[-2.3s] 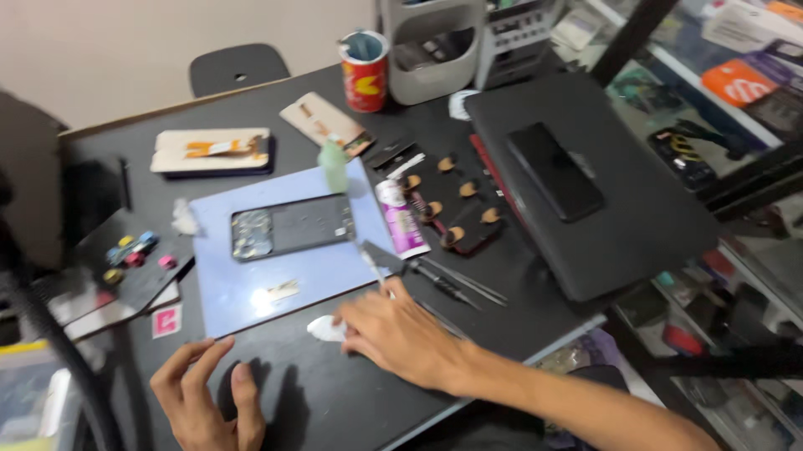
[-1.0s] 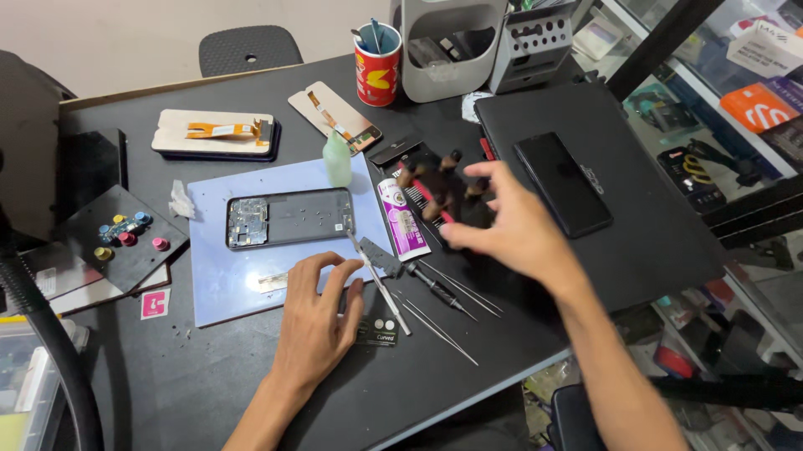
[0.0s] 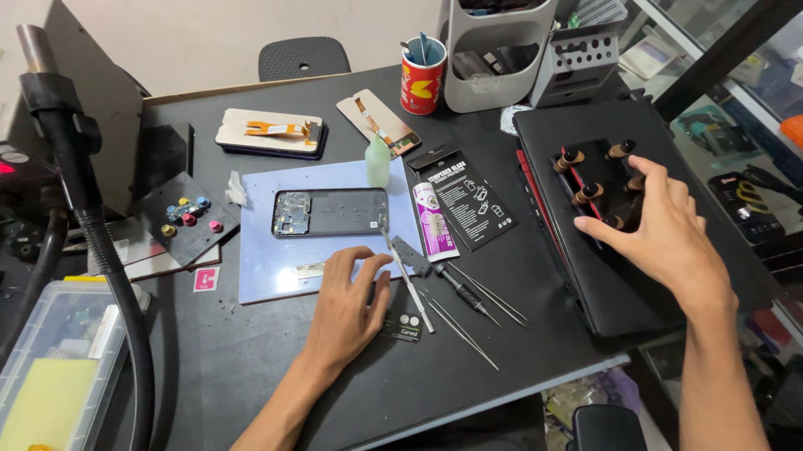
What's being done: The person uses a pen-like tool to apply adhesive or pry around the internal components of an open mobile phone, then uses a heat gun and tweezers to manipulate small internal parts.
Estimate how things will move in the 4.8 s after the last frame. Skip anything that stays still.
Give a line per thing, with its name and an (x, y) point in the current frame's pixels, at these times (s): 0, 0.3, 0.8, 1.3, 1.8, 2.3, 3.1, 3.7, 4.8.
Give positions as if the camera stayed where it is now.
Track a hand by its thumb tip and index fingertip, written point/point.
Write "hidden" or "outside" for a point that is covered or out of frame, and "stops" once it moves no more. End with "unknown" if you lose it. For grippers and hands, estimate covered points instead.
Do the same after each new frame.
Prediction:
phone held in screw clamps: (600, 188) (616, 192) stops
phone screen with orange flex cable: (269, 130) (269, 130) (269, 130) (271, 127) (257, 130) (229, 181) (261, 123) (272, 130) (269, 137)
blue smartphone: (272, 152) (272, 152) (272, 152) (277, 148) (262, 151) (245, 209) (276, 229) (264, 231) (389, 338)
left hand: (386, 280)/(387, 259) (368, 275)/(368, 254) (267, 221)/(261, 203) (271, 223)/(259, 201) (249, 215)/(247, 202) (164, 208)/(211, 177) (229, 214)/(233, 191) (204, 206)/(262, 199) (389, 365)/(392, 318)
right hand: (579, 229)/(642, 159) (499, 238)/(519, 185) (277, 168)/(276, 121) (289, 161)/(294, 117) (265, 159)/(288, 128) (245, 215)/(259, 161) (274, 160)/(291, 114) (288, 166)/(303, 127) (428, 333)/(427, 300)

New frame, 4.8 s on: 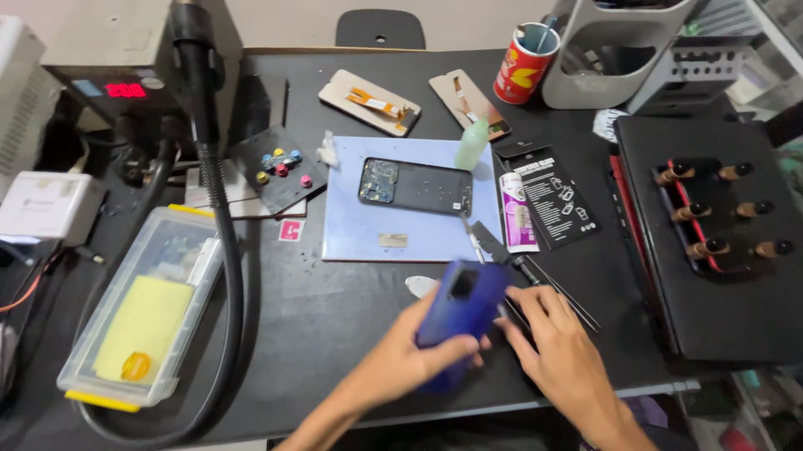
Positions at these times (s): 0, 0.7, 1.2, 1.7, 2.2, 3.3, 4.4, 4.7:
blue smartphone: (459, 319) (258, 332) (266, 337) (268, 333) (271, 331) (357, 330) (159, 312) (157, 317)
flat metal pry tool with black label: (420, 288) (436, 299) (440, 309) (456, 335) (464, 348) (484, 337) (473, 330) (473, 330)
slim metal craft knife: (478, 248) (461, 275) stops
silver tweezers: hidden (517, 288) (515, 313) stops
left hand: (471, 343)/(473, 300) (279, 335)/(273, 298) (279, 338)/(270, 305) (284, 333)/(271, 299) (288, 332)/(275, 300) (345, 312)/(349, 298) (128, 327)/(126, 301) (129, 329)/(124, 302)
right hand: (503, 321)/(508, 289) (457, 332)/(455, 290) (466, 323)/(459, 302) (457, 330)/(459, 330) (459, 337)/(453, 297) (455, 297)/(450, 297) (320, 442)/(288, 387) (366, 390)/(342, 333)

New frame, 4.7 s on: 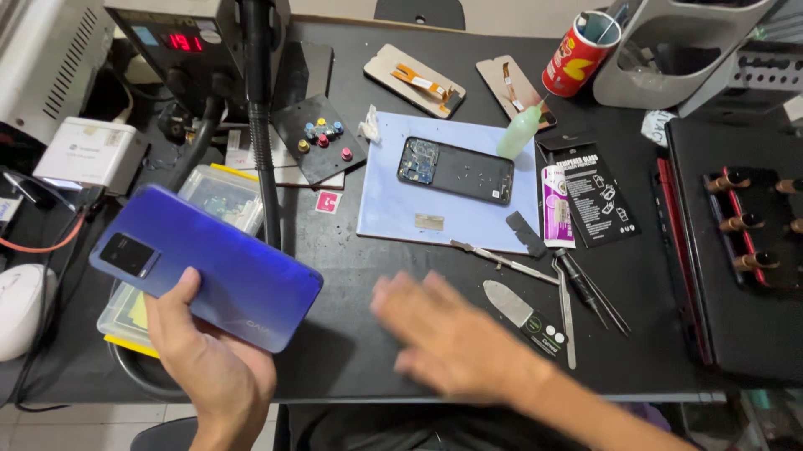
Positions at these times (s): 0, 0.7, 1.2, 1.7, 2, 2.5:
blue smartphone: (207, 268) (284, 286) (322, 287) (348, 285) (394, 299) (408, 292)
left hand: (184, 277)/(179, 249) (267, 289)/(260, 259) (304, 293)/(294, 260) (331, 292)/(330, 276) (380, 309)/(378, 292) (406, 307)/(403, 287)
right hand: (403, 361)/(382, 302) (423, 391)/(395, 327) (397, 372)/(378, 330) (468, 368)/(453, 313) (488, 336)/(484, 281) (428, 339)/(429, 262)

